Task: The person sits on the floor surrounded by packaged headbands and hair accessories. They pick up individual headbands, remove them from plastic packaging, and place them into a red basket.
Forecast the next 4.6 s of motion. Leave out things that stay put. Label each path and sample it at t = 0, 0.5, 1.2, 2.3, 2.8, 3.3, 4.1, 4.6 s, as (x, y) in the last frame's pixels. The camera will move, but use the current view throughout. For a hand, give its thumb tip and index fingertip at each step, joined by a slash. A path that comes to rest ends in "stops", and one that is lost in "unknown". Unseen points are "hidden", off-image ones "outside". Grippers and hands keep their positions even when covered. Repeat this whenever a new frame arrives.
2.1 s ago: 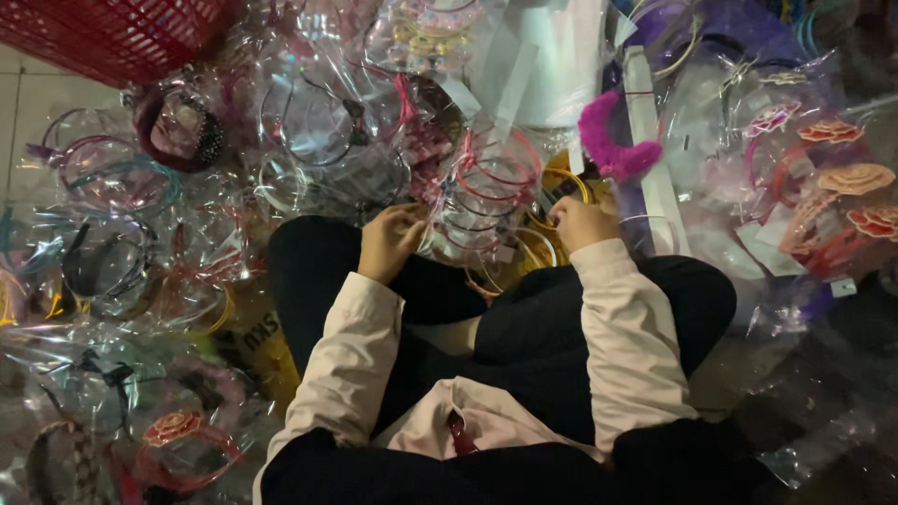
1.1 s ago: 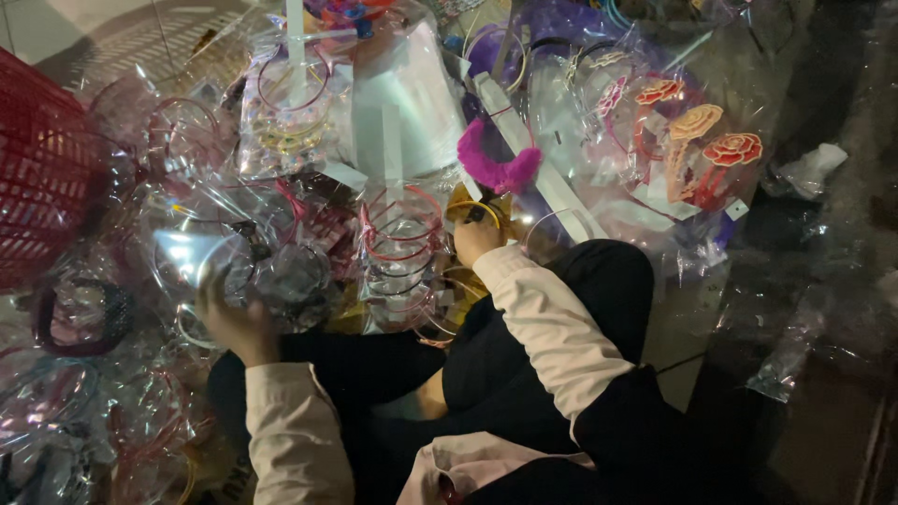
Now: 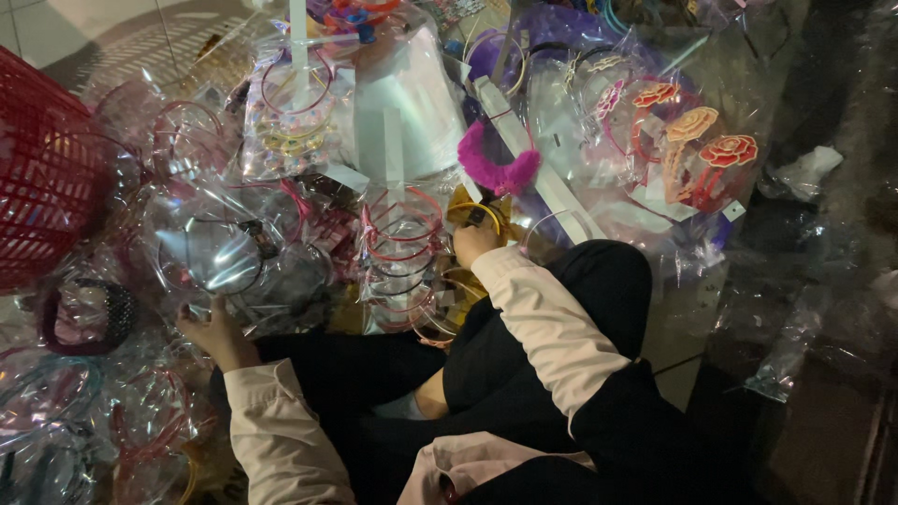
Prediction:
thin dark headband with bow in clear bag: (210, 254) (211, 253) (181, 273) (178, 279) (325, 232) (401, 262) (411, 326) (408, 325)
small metal stapler: (474, 219) (474, 218) (474, 220) (464, 224) (465, 220) (466, 226) (467, 238) (467, 238)
left hand: (220, 292)/(179, 301) (231, 288)/(191, 300) (190, 301)/(174, 305) (170, 316)/(158, 308) (301, 268)/(292, 257) (365, 283)/(360, 270) (388, 294)/(384, 283) (380, 287)/(383, 285)
right hand: (464, 243)/(462, 238) (463, 248)/(463, 244) (467, 253)/(470, 245) (448, 263)/(450, 242) (466, 228)/(465, 204) (442, 233)/(439, 208) (409, 279)/(405, 268) (408, 264)/(398, 279)

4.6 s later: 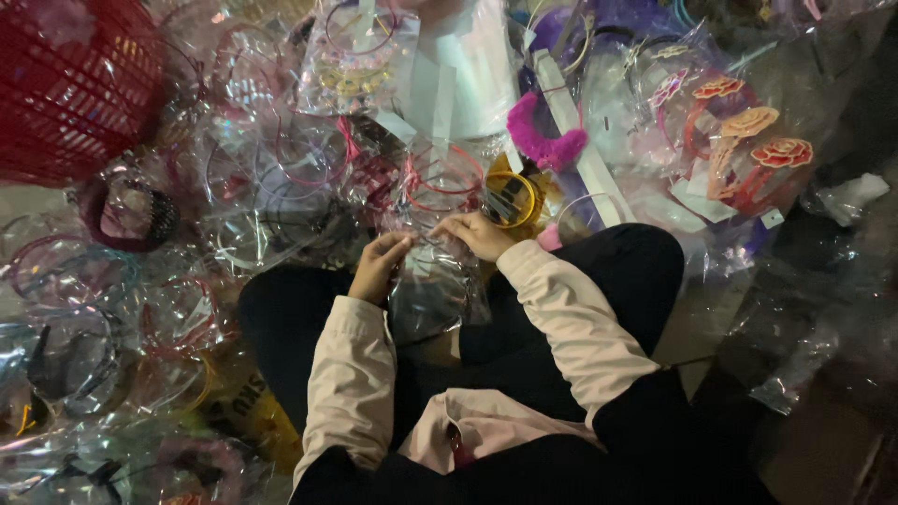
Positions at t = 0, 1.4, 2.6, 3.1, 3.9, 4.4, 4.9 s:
left hand: (413, 238)/(415, 237) (410, 245)/(410, 245) (400, 240)/(399, 236) (395, 241)/(396, 235) (391, 234)/(396, 226) (388, 234)/(391, 222) (389, 232)/(393, 231)
right hand: (444, 220)/(431, 234) (428, 249)/(420, 234) (429, 250)/(421, 238) (428, 244)/(420, 236) (436, 225)/(426, 219) (427, 234)/(422, 229) (427, 238)/(416, 234)

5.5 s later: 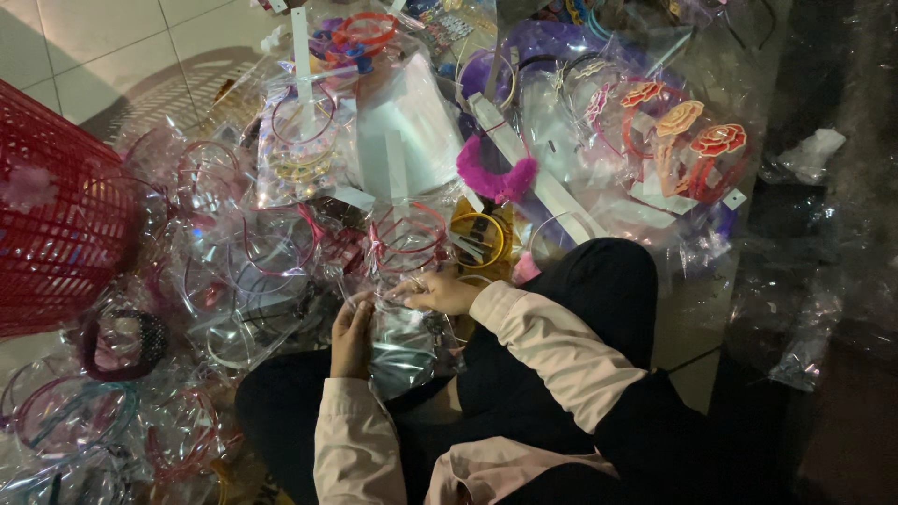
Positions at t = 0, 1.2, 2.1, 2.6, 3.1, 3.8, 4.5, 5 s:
thin dark headband with bow in clear bag: (411, 338) (409, 300) (399, 271) (400, 294) (409, 327) (403, 310) (415, 318) (416, 322)
left hand: (369, 301)/(372, 293) (353, 304)/(345, 294) (356, 299)/(366, 293) (341, 299)/(359, 288) (373, 308)/(372, 294) (367, 287)/(370, 284) (381, 275)/(385, 272) (384, 279)/(391, 279)
right hand: (405, 306)/(390, 296) (411, 275)/(405, 266) (416, 243)/(417, 250) (411, 269)/(408, 270) (398, 297)/(392, 286) (390, 289)/(392, 287) (409, 283)/(401, 272) (406, 281)/(390, 266)

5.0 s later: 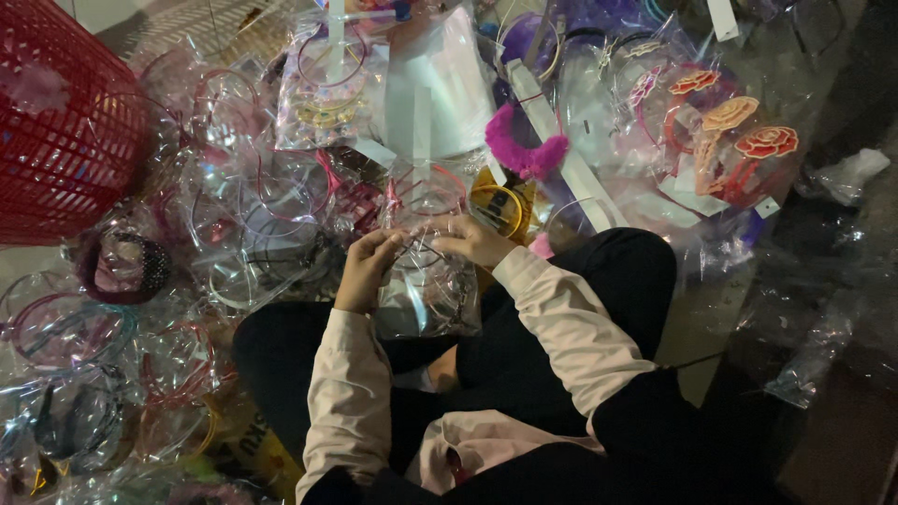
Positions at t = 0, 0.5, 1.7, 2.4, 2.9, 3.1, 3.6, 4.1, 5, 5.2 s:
thin dark headband with bow in clear bag: (428, 285) (439, 282) (423, 260) (416, 273) (418, 281) (418, 280) (419, 277) (420, 279) (426, 284) (424, 287)
left hand: (400, 237)/(407, 238) (406, 241)/(408, 243) (378, 238)/(381, 230) (371, 238)/(376, 230) (356, 239)/(377, 240) (392, 243)/(386, 241) (388, 243)/(383, 232) (390, 246)/(386, 235) (397, 250)/(391, 243) (396, 257)/(395, 250)
right hand: (424, 241)/(409, 224) (428, 234)/(423, 241) (439, 218)/(422, 208) (435, 230)/(419, 233) (442, 225)/(426, 230) (428, 239)/(426, 233) (430, 233)/(419, 220) (432, 239)/(419, 219) (423, 247)/(415, 233) (427, 250)/(415, 241)

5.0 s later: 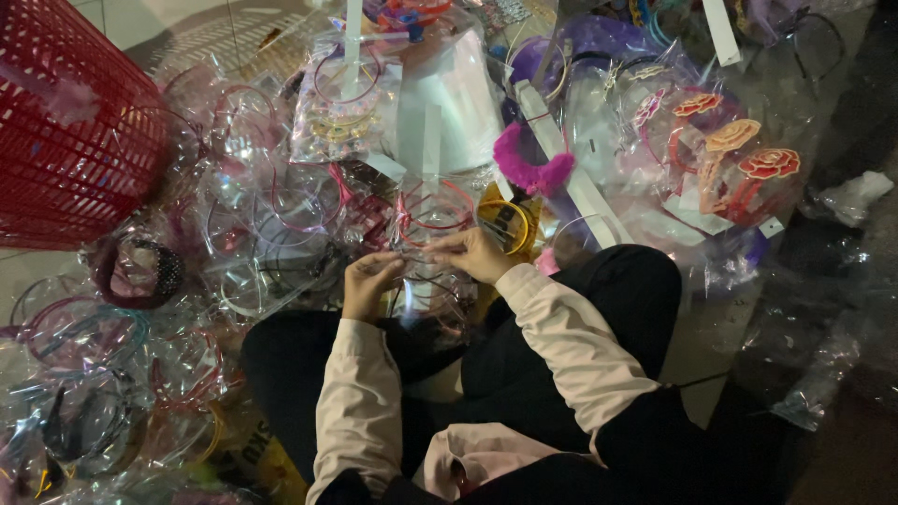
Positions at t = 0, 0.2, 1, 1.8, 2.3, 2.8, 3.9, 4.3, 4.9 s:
thin dark headband with bow in clear bag: (432, 296) (430, 298) (429, 293) (483, 182) (464, 207) (441, 231) (412, 214) (424, 228) (456, 240)
small metal stapler: (497, 231) (497, 231) (497, 231) (497, 231) hidden hidden hidden (502, 152) (484, 163)
left hand: (404, 262)/(398, 255) (403, 269)/(402, 262) (421, 259)/(407, 243) (426, 167)/(425, 160) (433, 173)/(435, 174) (411, 159)/(429, 175) (398, 166)/(396, 164) (420, 177)/(417, 173) (455, 181)/(451, 175)
right hand: (430, 260)/(423, 246) (434, 262)/(422, 253) (436, 256)/(429, 241) (515, 127)/(517, 136) (494, 143)/(494, 141) (461, 178)/(459, 177) (499, 233)/(503, 233) (499, 157)/(501, 155) (469, 176)/(479, 171)

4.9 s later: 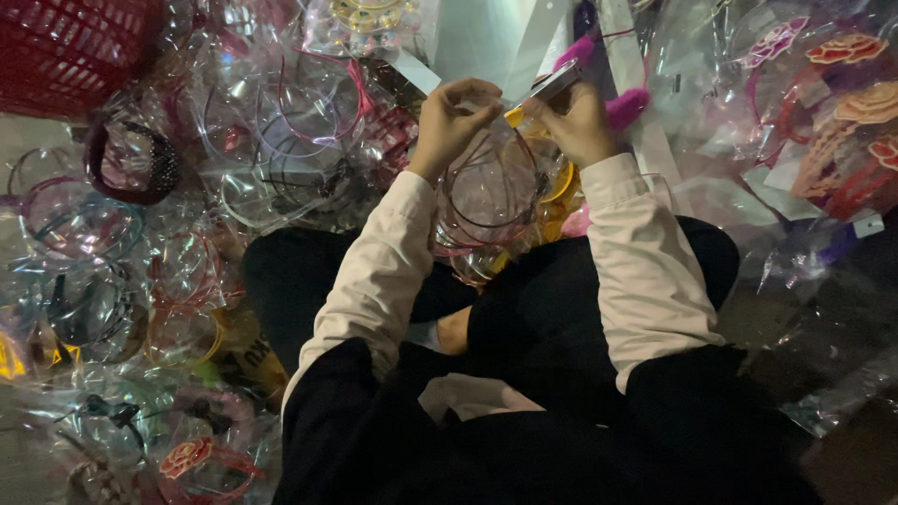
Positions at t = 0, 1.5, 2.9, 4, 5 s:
thin dark headband with bow in clear bag: (491, 180) (307, 173) (275, 157) (448, 169) (439, 169)
small metal stapler: (547, 88) (521, 158) hidden (549, 177) (549, 177)
left hand: (504, 105)/(501, 96) (319, 218)/(295, 203) (291, 195)/(264, 193) (427, 216)/(388, 171) (378, 202)/(370, 176)
right hand: (523, 100)/(535, 94) (525, 151)/(542, 144) (520, 174)/(516, 164) (495, 193)/(484, 173) (445, 209)/(457, 162)

